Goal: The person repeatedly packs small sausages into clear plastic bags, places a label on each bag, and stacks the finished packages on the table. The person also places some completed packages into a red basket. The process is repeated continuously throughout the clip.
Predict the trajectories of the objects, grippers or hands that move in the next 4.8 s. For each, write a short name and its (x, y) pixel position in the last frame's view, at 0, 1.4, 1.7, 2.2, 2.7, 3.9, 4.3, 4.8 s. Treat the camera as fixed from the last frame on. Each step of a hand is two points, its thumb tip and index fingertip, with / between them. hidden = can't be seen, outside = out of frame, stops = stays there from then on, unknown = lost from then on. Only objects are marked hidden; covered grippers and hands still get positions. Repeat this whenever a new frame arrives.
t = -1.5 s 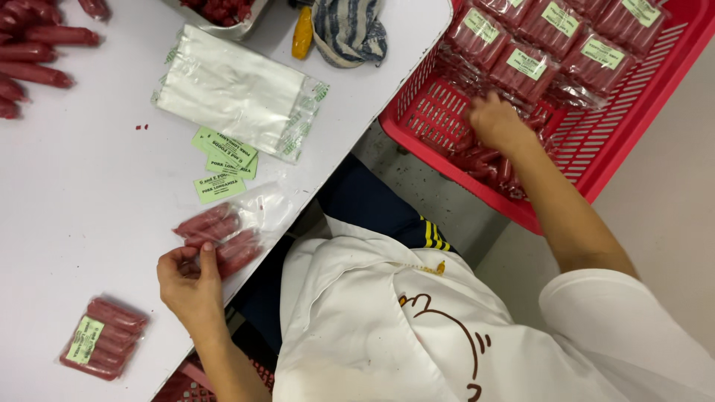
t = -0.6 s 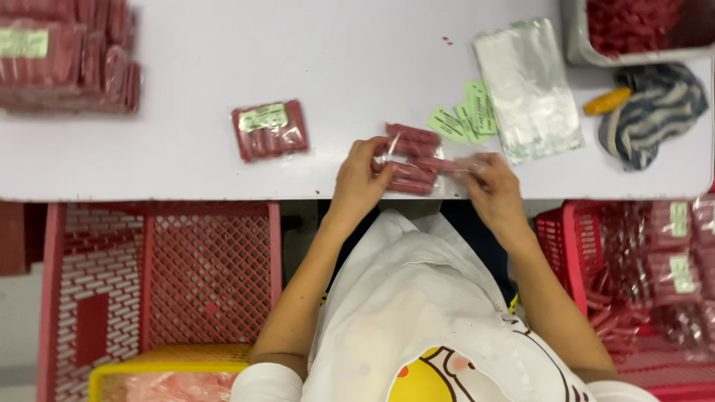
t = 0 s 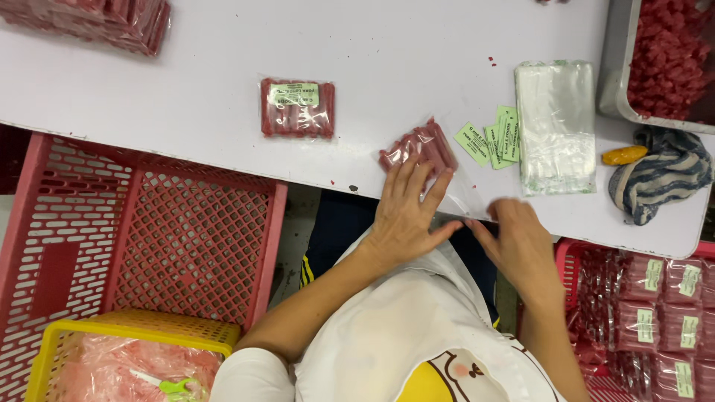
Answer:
clear plastic bag of sausages: (425, 162) (429, 140) (430, 141) (430, 141) (423, 167) (435, 186) (402, 169) (395, 163)
green paper label: (473, 143) (470, 138) (477, 149) (458, 213) (434, 176) (433, 189) (415, 175) (391, 158)
left hand: (455, 211)/(446, 169) (458, 182)/(464, 173) (471, 188)/(462, 162) (450, 212)/(460, 189) (463, 222)/(469, 221) (460, 150)/(451, 135) (399, 182)/(398, 178) (391, 150)/(385, 122)
right hand: (466, 224)/(482, 212) (483, 158)/(481, 144) (489, 167)/(489, 156) (464, 217)/(462, 212) (445, 186)/(443, 187) (458, 184)/(490, 148) (432, 183)/(436, 178) (414, 169)/(411, 150)

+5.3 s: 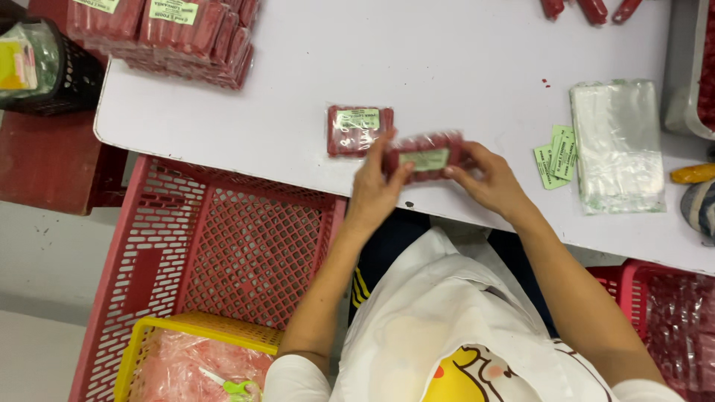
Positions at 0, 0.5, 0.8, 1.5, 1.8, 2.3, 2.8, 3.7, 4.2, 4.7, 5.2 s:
clear plastic bag of sausages: (423, 156) (358, 123) (362, 129) stops
green paper label: (425, 160) (358, 116) (365, 123) stops
clear plastic bag: hidden hidden hidden hidden hidden (707, 250) (643, 284) (528, 154) (526, 154) (524, 156) (539, 157)
bunch of small red sausages: hidden hidden hidden hidden hidden hidden hidden (652, 394) outside (672, 392) (709, 371)
left hand: (411, 167)/(392, 133) (349, 110)/(333, 86) (495, 142)/(503, 129) (626, 200)/(632, 198) (666, 189)/(680, 187) (682, 258)/(711, 257) (633, 296)/(631, 278) (512, 187)/(529, 188) (510, 187)/(528, 186) (509, 187)/(527, 187) (536, 193)/(534, 189)
right hand: (443, 172)/(448, 149) (525, 205)/(526, 194) (543, 202)/(542, 203) outside (670, 222)/(662, 205) (691, 272)/(685, 269) (658, 339)/(661, 334) (633, 378)/(642, 398) outside (649, 388)/(658, 388) (714, 369)/(706, 366)

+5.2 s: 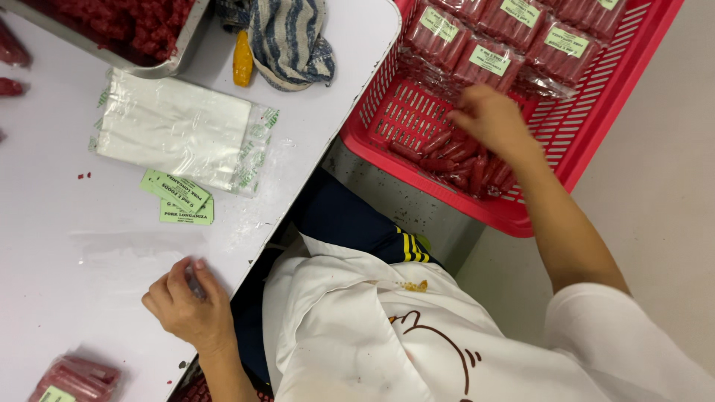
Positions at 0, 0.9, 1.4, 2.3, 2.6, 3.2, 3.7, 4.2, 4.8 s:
clear plastic bag: (136, 260) (140, 265) (125, 304) (194, 255) (189, 262) (182, 281) (194, 277) (195, 283) (202, 280)
bunch of small red sausages: (467, 121) (218, 259) (173, 256) (208, 250) (184, 264) (180, 282) (186, 281) (186, 287) (193, 287)
small red sausage: hidden hidden hidden hidden hidden hidden hidden (408, 151) (373, 169)
left hand: (190, 261)/(185, 261) (188, 257)/(188, 254) (164, 293)/(157, 284) (187, 289)/(170, 282) (173, 307)/(154, 295) (152, 312)/(146, 307) (166, 303)/(144, 309) (159, 303)/(144, 304) (167, 312)/(140, 308)
right hand: (466, 116)/(463, 118) (220, 259)/(197, 242) (188, 275)/(176, 249) (221, 267)/(205, 252) (207, 268)/(174, 255) (213, 289)/(186, 285) (284, 243)/(262, 244) (402, 154)/(410, 152) (385, 177)/(375, 160)

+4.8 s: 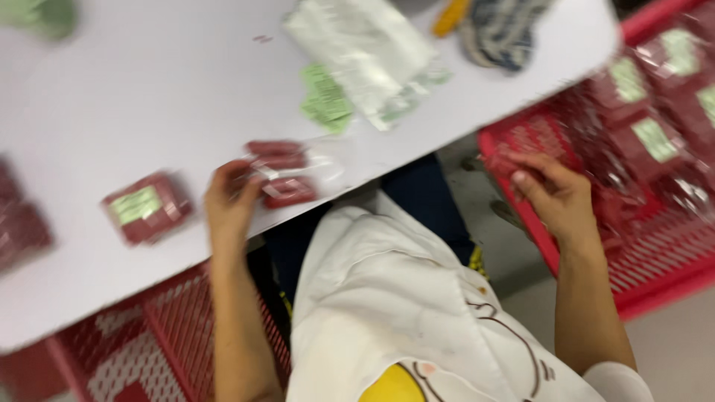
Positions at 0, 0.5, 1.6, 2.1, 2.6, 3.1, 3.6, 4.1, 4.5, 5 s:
clear plastic bag: (290, 172) (294, 163) (262, 158) (241, 165) (245, 166) (250, 166) (265, 179) (272, 173) (275, 196) (251, 196)
bunch of small red sausages: (280, 173) (292, 163) (258, 156) (233, 161) (239, 163) (240, 160) (259, 175) (261, 170) (277, 202) (249, 193)
small red sausage: (505, 165) (290, 167) hidden hidden hidden hidden hidden hidden hidden hidden
green paper label: hidden (325, 87) (325, 87) (320, 88) (343, 124) (320, 195) (276, 174) (274, 186) (272, 196) (228, 198)
left hand: (260, 178)/(243, 161) (270, 180)/(251, 157) (284, 208)/(276, 203) (291, 200)/(275, 191) (329, 140)/(312, 105) (286, 206)/(284, 199) (259, 193)/(254, 185) (326, 154)/(315, 139) (245, 166)/(237, 159) (247, 217)/(243, 216)
right hand: (512, 179)/(514, 158) (313, 177)/(303, 156) (286, 181)/(254, 147) (327, 116)/(323, 97) (355, 138)/(348, 123) (328, 196)/(326, 199) (286, 179)/(295, 189) (330, 222)/(319, 196) (285, 177)/(280, 137) (271, 201)/(266, 181)

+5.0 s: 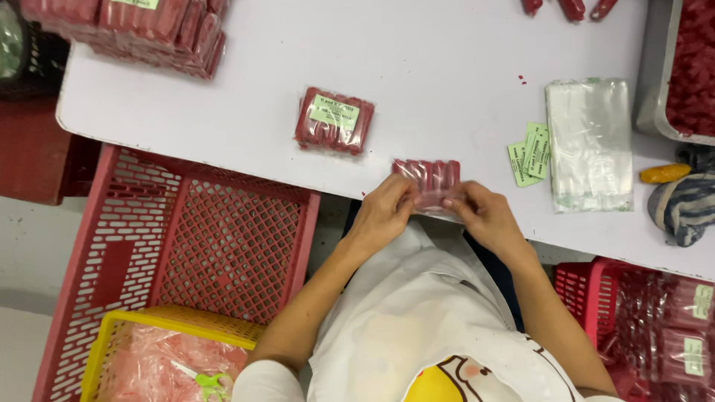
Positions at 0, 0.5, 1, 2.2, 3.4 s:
clear plastic bag: (426, 184) (426, 169) (376, 134) (312, 107) (312, 107)
bunch of small red sausages: (426, 181) (426, 169) (376, 137) (312, 107) (312, 107)
green paper label: (439, 178) (406, 153) (372, 126) (354, 105) hidden
left hand: (414, 199)/(414, 196) (419, 173)/(419, 152) (354, 121)/(341, 97) (595, 222)/(610, 211) (612, 210)/(609, 215)
right hand: (445, 201)/(452, 184) (433, 177)/(431, 157) (395, 148)/(417, 100) (525, 283)/(521, 268) (620, 384)/(648, 377)

